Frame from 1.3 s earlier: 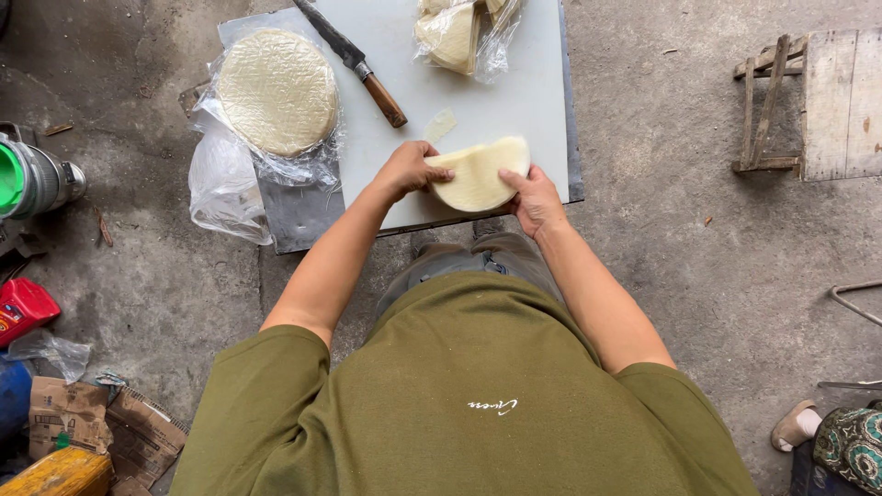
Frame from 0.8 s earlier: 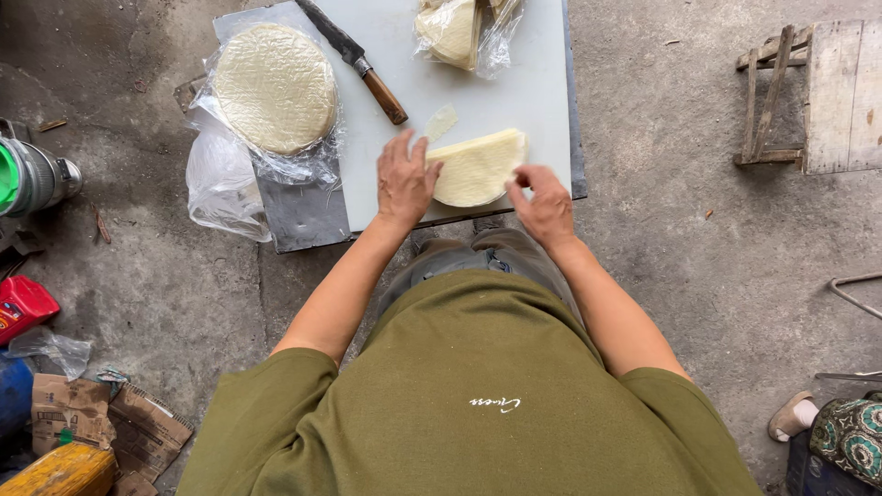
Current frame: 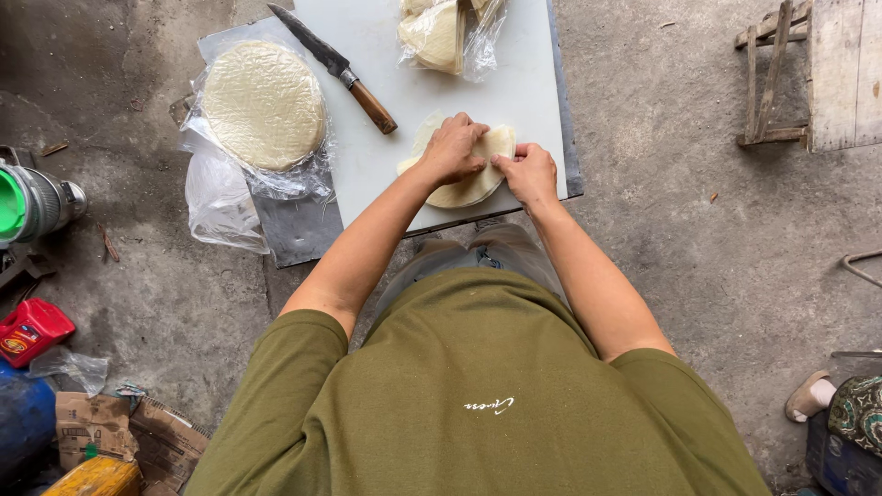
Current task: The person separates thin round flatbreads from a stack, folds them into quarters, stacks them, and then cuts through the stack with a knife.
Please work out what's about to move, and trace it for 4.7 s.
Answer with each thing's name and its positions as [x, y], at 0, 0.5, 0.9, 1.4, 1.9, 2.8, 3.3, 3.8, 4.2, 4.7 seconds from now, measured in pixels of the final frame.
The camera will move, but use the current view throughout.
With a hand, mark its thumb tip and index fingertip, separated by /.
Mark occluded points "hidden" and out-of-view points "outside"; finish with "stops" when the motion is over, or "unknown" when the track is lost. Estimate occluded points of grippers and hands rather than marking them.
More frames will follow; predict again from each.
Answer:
left hand: [481, 164]/[485, 130] [485, 163]/[485, 138] [478, 162]/[487, 139] [485, 163]/[492, 146] [493, 166]/[488, 152] [423, 177]/[388, 152] [408, 180]/[395, 164] [407, 182]/[396, 170] [412, 185]/[398, 169] [422, 171]/[408, 152]
right hand: [496, 159]/[511, 154] [496, 177]/[497, 161] [503, 148]/[507, 133] [506, 150]/[500, 131] [498, 149]/[498, 127] [506, 163]/[534, 125] [500, 177]/[518, 137] [438, 222]/[428, 143] [434, 215]/[409, 150] [466, 169]/[464, 129]

